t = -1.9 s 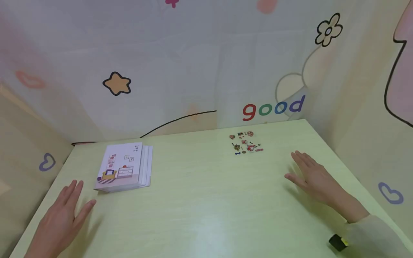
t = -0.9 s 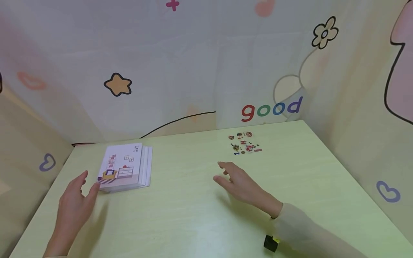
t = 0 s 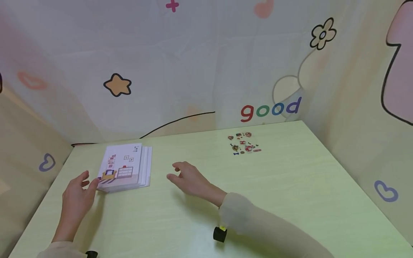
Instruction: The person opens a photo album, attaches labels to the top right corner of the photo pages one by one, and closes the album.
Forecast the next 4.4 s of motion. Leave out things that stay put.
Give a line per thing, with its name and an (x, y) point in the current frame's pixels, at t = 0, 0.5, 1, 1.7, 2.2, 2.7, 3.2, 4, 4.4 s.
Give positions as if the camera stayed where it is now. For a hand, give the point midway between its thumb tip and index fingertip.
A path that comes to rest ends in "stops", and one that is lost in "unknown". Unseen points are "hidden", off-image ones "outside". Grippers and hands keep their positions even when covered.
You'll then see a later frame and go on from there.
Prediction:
white photo album: (123, 167) (123, 167) (124, 167) (128, 169) (134, 172) (139, 175) (145, 177) (157, 180) (165, 185)
left hand: (102, 172) (104, 172) (108, 174) (114, 177) (121, 179) (127, 182) (134, 185) (144, 189) (151, 194)
right hand: (175, 167) (160, 169) (155, 173) (155, 176) (159, 178) (163, 180) (168, 183) (180, 187) (188, 192)

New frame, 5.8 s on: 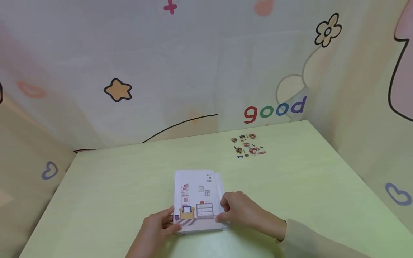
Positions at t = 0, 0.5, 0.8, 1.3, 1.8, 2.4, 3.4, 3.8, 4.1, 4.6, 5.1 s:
white photo album: (198, 201) (206, 202) (211, 203) (212, 203) (211, 203) (212, 202) (210, 199) (214, 202) (213, 203) (209, 205) (207, 205)
left hand: (183, 209) (191, 211) (196, 211) (198, 210) (207, 215) (217, 214) (217, 203) (218, 200) (213, 197) (198, 195) (184, 194)
right hand: (221, 209) (228, 210) (233, 212) (233, 207) (231, 195) (228, 176) (222, 169) (220, 173) (220, 175) stops

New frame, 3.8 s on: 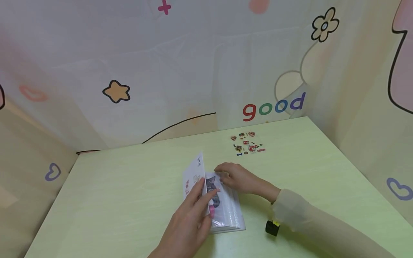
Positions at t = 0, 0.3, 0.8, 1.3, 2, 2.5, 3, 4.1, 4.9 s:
white photo album: (212, 200) (212, 201) (208, 203) (205, 203) (196, 202) (192, 202) (190, 203) (193, 206) (193, 207)
left hand: (216, 197) (211, 195) (195, 192) (181, 192) (163, 194) (150, 200) (146, 206) (155, 222) (159, 226)

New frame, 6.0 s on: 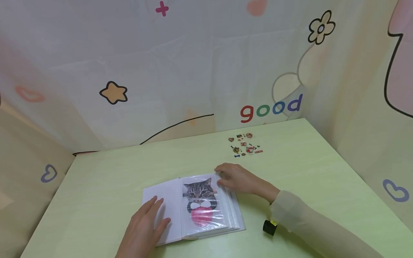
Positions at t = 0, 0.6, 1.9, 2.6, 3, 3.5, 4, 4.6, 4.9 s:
clear sticker sheet: (245, 145) (245, 145) (244, 145) (247, 150) (251, 161) (255, 173) (260, 185) (262, 194) (263, 197)
small heart-shaped sticker: (231, 140) (231, 140) (231, 140) (233, 144) (236, 155) (240, 165) (244, 176) (246, 184) (246, 183)
left hand: (171, 204) (182, 199) (203, 187) (223, 184) (231, 185) (239, 189) (244, 193) (247, 199) (248, 199)
right hand: (218, 173) (229, 161) (243, 150) (247, 159) (252, 169) (256, 181) (261, 193) (262, 199) (256, 183)

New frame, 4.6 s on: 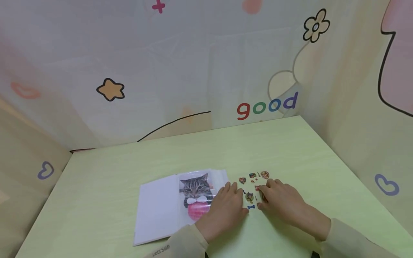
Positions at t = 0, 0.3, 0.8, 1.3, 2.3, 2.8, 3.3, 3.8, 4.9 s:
clear sticker sheet: (258, 190) (259, 193) (258, 193) (259, 194) (258, 193) (259, 192) (259, 190) (258, 190) (241, 192)
small heart-shaped sticker: (242, 180) (243, 180) (242, 180) (242, 180) (243, 179) (245, 179) (248, 180) (248, 182) (230, 170)
left hand: (244, 195) (244, 195) (245, 193) (244, 195) (244, 195) (244, 194) (244, 195) (244, 195) (221, 194)
right hand: (257, 194) (252, 179) (241, 179) (241, 179) (241, 176) (244, 176) (246, 175) (248, 177) (229, 167)

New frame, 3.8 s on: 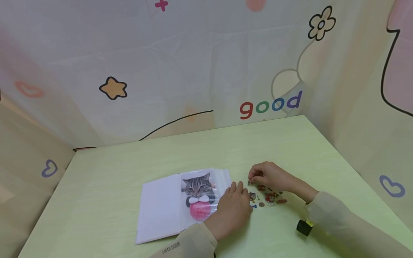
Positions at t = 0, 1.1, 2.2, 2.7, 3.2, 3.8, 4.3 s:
clear sticker sheet: (261, 191) (244, 194) stops
small heart-shaped sticker: (250, 182) (232, 170) (206, 173) stops
left hand: (246, 195) (223, 194) (209, 200) stops
right hand: (250, 177) (232, 166) (207, 168) (207, 169) (205, 170) (206, 168) (209, 172)

